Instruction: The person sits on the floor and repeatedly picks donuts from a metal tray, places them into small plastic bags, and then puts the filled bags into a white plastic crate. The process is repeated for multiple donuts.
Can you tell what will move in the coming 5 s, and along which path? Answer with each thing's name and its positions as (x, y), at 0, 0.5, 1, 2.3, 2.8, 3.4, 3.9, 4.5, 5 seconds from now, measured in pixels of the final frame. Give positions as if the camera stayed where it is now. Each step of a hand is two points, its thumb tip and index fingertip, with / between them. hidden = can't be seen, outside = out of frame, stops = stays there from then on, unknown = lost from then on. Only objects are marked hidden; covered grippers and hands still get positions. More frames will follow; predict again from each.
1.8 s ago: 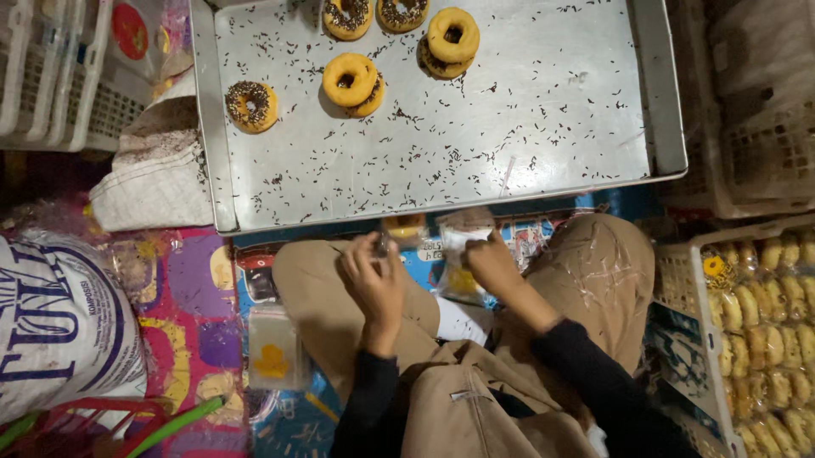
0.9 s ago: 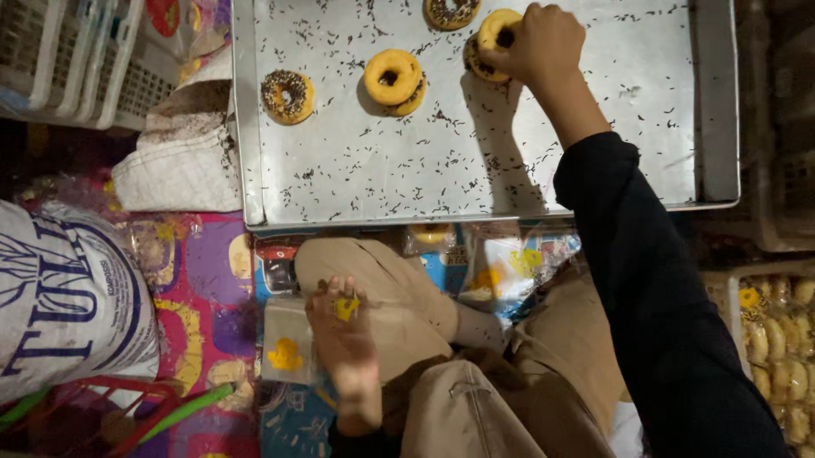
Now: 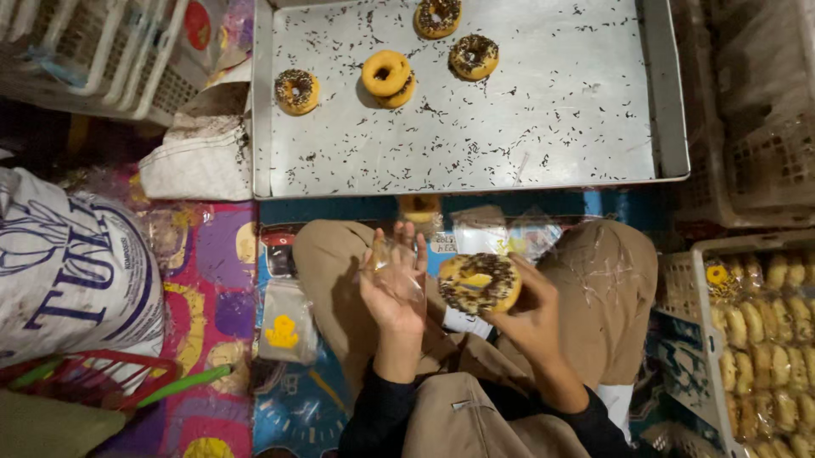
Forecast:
chocolate sprinkle donut: (479, 282) (429, 281) (419, 267) (407, 296) (387, 280) (490, 248) (624, 284) (731, 312) (731, 312)
clear bag with yellow logo: (397, 267) (410, 259) (402, 266) (407, 286) (387, 281) (488, 246) (620, 285) (731, 312) (731, 312)
bagged donut: (419, 207) (419, 207) (419, 207) (419, 207) (419, 207) (429, 202) (619, 264) (773, 337) (755, 359)
bagged donut: hidden hidden hidden hidden hidden hidden (449, 192) (417, 211) (433, 233)
left hand: (368, 254)/(383, 234) (397, 266)/(392, 230) (401, 266)/(412, 245) (378, 243)/(377, 249) (363, 278)/(359, 284) (425, 221)/(419, 209) (483, 255)/(492, 231) (425, 226)/(399, 217) (457, 250)/(430, 204)
right hand: (473, 305)/(480, 270) (452, 304)/(452, 282) (439, 268)/(439, 249) (439, 283)/(431, 252) (414, 301)/(418, 271) (491, 260)/(496, 236) (630, 293)/(653, 267) (783, 307)/(780, 303) (744, 356)/(756, 346)

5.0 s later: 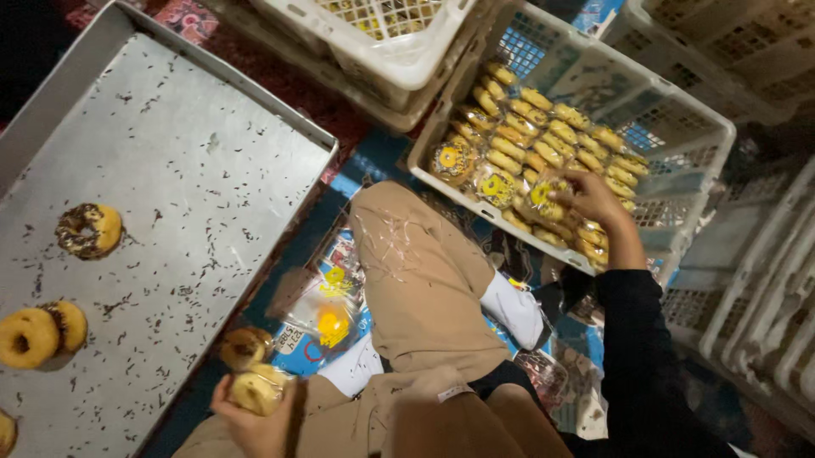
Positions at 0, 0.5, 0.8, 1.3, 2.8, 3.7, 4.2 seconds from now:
bagged donut: (259, 389) (477, 295) (562, 197) (548, 208) (549, 229) stops
bagged donut: (244, 346) (244, 346) (244, 346) (252, 337) (594, 243) stops
clear bag with yellow logo: hidden hidden hidden hidden (320, 334) (314, 366) (277, 394)
left hand: (292, 376)/(227, 375) (465, 283)/(472, 266) (396, 285)/(404, 257) (288, 350)/(251, 352) (239, 453)/(222, 451) (300, 404)/(272, 398) (255, 432)/(257, 414)
right hand: (542, 197)/(544, 177) (477, 326)/(472, 245) (547, 221)/(567, 168) (531, 143)/(523, 134) (455, 242)/(452, 225) (334, 310)/(330, 308) (324, 408)/(303, 403)

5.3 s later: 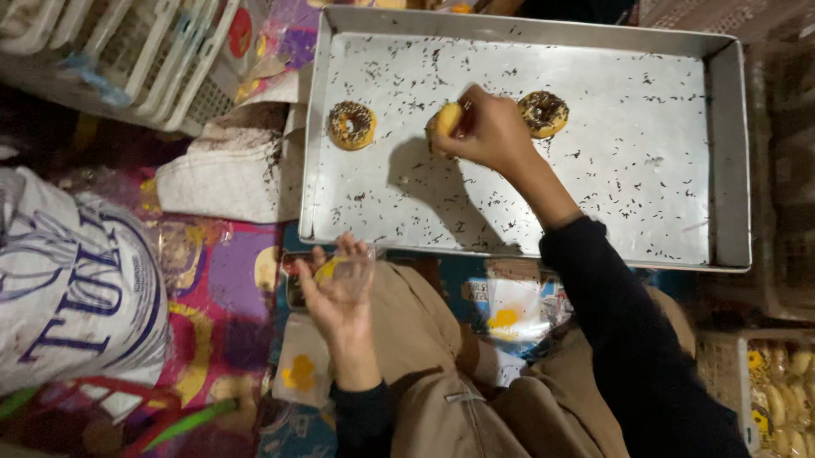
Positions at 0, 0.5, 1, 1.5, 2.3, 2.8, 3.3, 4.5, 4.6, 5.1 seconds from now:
chocolate sprinkle donut: (450, 122) (481, 323) (489, 336) (504, 398) (611, 409) (531, 421) (436, 307) (465, 270) stops
clear bag with yellow logo: (341, 271) (476, 324) (487, 336) (508, 397) (618, 416) (541, 422) (437, 308) (465, 270) stops
clear bag with yellow logo: hidden hidden hidden hidden hidden hidden (537, 324) (548, 293) (534, 298) (337, 291)
left hand: (299, 264)/(321, 252) (433, 327)/(448, 287) (484, 364)/(458, 287) (499, 385)/(509, 358) outside (552, 420)/(547, 418) (438, 330)/(421, 336) (557, 357)/(559, 328) (503, 342)/(486, 296) (311, 301)/(323, 278)
right hand: (443, 148)/(463, 118) (503, 365)/(518, 322) (515, 386)/(533, 340) (549, 426)/(540, 407) outside/(652, 454) (705, 373)/(744, 343) (467, 320)/(461, 325) (530, 336)/(538, 304) (501, 342)/(513, 292) (449, 150)/(480, 114)

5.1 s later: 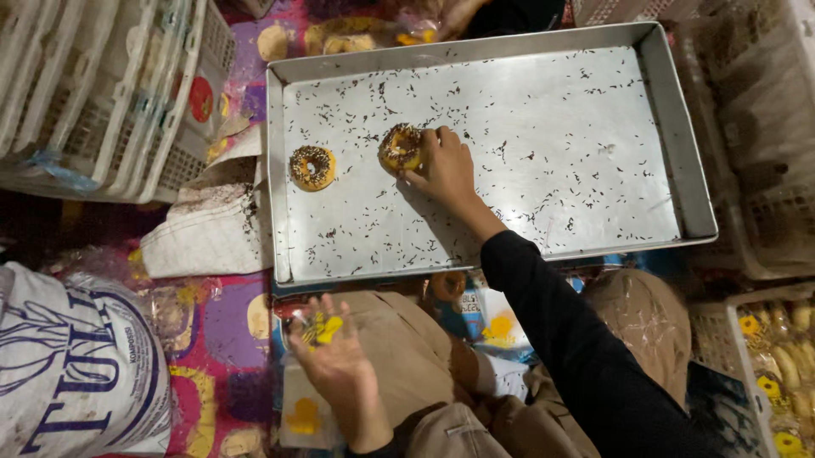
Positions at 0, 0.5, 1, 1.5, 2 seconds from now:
chocolate sprinkle donut: (404, 150) (506, 338) (515, 336) (588, 413) (542, 457)
clear bag with yellow logo: (318, 328) (426, 311) (500, 334) (573, 400) (539, 452)
left hand: (293, 343)/(302, 319) (394, 310)/(403, 286) (490, 342)/(484, 305) (573, 442)/(570, 435) outside
right hand: (406, 175)/(428, 136) (527, 363)/(531, 315) (549, 382)/(549, 362) (610, 435)/(595, 420) (637, 346)/(635, 329)

